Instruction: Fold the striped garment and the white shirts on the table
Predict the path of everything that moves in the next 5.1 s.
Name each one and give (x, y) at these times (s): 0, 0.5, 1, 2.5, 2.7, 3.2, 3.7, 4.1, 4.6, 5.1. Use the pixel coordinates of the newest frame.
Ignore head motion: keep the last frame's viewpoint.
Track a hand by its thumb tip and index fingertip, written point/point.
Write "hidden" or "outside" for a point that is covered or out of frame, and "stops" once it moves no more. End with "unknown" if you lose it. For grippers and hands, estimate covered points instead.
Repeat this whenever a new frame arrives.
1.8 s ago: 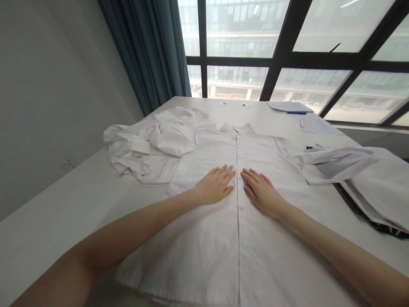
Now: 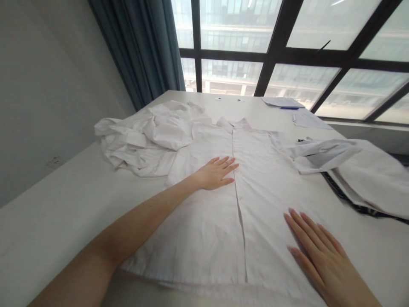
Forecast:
left hand: (233, 180)/(238, 165) (232, 179)/(238, 169) (249, 268)/(270, 249) unknown
right hand: (289, 249)/(286, 217) (268, 177)/(260, 167) (254, 167)/(248, 158) (166, 218)/(164, 194) (150, 261)/(145, 223) (194, 208)/(183, 192) (246, 163)/(244, 155) (251, 159)/(246, 154) (335, 151)/(363, 144) (333, 125)/(330, 113)

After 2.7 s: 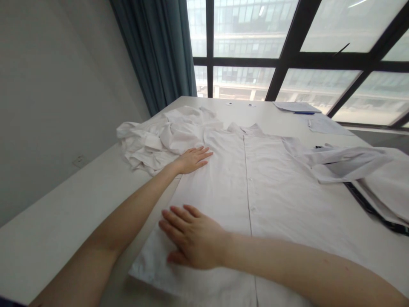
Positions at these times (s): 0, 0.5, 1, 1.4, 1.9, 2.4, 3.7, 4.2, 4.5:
left hand: (207, 161)/(212, 154) (206, 162)/(212, 154) (206, 161)/(210, 153) (241, 196)/(250, 184) (241, 201)/(252, 191) (233, 169)/(241, 162) (235, 173)/(242, 170) (236, 177)/(237, 161) (229, 167)/(229, 154)
right hand: (165, 263)/(160, 224) (208, 212)/(197, 195) (259, 169)/(256, 160) (264, 164)/(258, 159) (359, 159)/(394, 153) (358, 132)/(355, 119) (269, 180)/(260, 167) (253, 185)/(246, 184) (284, 166)/(279, 162)

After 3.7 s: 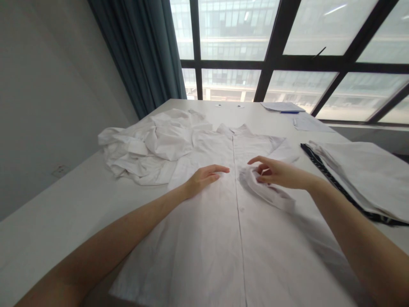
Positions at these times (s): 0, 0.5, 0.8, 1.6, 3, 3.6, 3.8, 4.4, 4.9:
left hand: (223, 176)/(231, 172) (223, 180)/(225, 163) (217, 169)/(218, 157) (219, 171)/(219, 171) (205, 184)/(205, 172) (203, 210)/(209, 210) (199, 206)/(207, 209) (213, 177)/(207, 178) (206, 172)/(202, 174)
right hand: (257, 180)/(248, 168) (241, 187)/(234, 185) (272, 165)/(267, 161) (286, 162)/(279, 159) (291, 163)/(281, 158) (292, 163)/(287, 159) (292, 163)/(287, 159) (299, 161)/(291, 157) (288, 163)/(285, 155)

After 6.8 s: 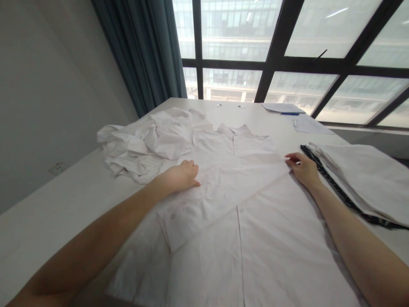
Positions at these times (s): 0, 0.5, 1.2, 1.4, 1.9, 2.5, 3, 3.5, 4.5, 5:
left hand: (198, 183)/(194, 179) (205, 180)/(204, 179) unknown
right hand: (287, 160)/(285, 158) (290, 158)/(283, 155) (268, 159)/(267, 152) (258, 158)/(254, 152) (262, 147)/(264, 142) (249, 157)/(244, 151) (258, 154)/(258, 147) stops

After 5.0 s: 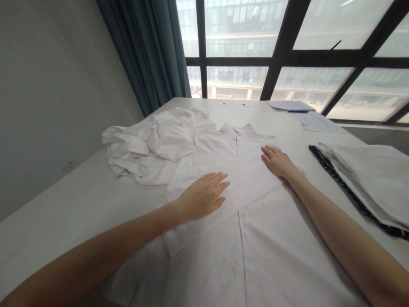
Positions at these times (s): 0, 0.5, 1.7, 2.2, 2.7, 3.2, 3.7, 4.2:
white button-up shirt: (239, 207) (239, 207) (239, 207) (239, 197) (239, 193) stops
left hand: (224, 197)/(229, 185) (234, 195)/(240, 181) (234, 198)/(244, 184) (233, 142)/(235, 142) (225, 135)/(221, 124) (225, 130)/(227, 128) (225, 124)/(229, 135) (229, 134)/(234, 132)
right hand: (263, 155)/(262, 148) (262, 156)/(258, 148) (264, 156)/(262, 148) (260, 140)/(259, 135) (253, 135)/(254, 128) (258, 132)/(255, 132) (257, 132)/(254, 129) (256, 135)/(250, 133)

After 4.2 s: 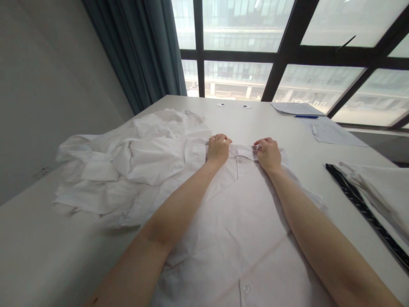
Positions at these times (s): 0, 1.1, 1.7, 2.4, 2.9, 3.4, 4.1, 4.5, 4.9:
left hand: (227, 146)/(233, 144) (231, 148)/(234, 147) (235, 149)/(238, 147) (236, 142)/(234, 150) (241, 157)/(250, 157) (240, 159)/(249, 158) (231, 146)/(235, 142) (230, 151)/(229, 143) (218, 144)/(216, 136)
right hand: (260, 148)/(253, 145) (252, 148)/(249, 148) (242, 154)/(241, 149) (248, 149)/(244, 156) (273, 142)/(268, 139) (268, 148)/(265, 142) (262, 147)/(256, 138) (247, 152)/(245, 146) (259, 147)/(258, 142)

